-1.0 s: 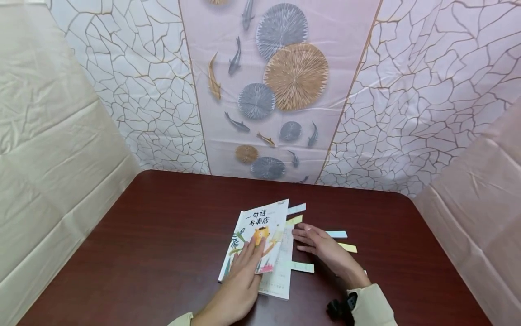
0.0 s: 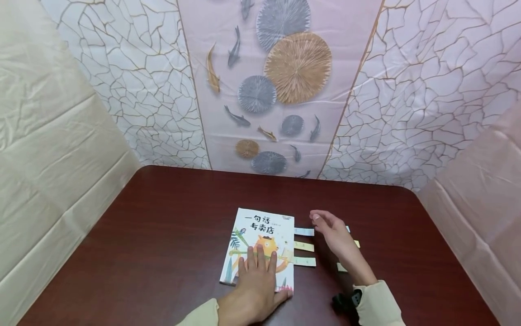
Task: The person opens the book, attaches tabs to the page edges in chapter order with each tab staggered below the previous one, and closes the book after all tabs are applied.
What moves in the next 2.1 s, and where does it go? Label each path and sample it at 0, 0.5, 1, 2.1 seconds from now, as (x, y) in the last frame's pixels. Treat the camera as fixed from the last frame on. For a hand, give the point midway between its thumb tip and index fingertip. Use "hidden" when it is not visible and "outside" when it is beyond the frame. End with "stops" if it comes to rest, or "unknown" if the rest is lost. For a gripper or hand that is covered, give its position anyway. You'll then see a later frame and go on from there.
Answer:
left hand: (287, 269) (268, 262) (265, 262) unknown
right hand: (316, 213) (282, 249) (275, 263) unknown

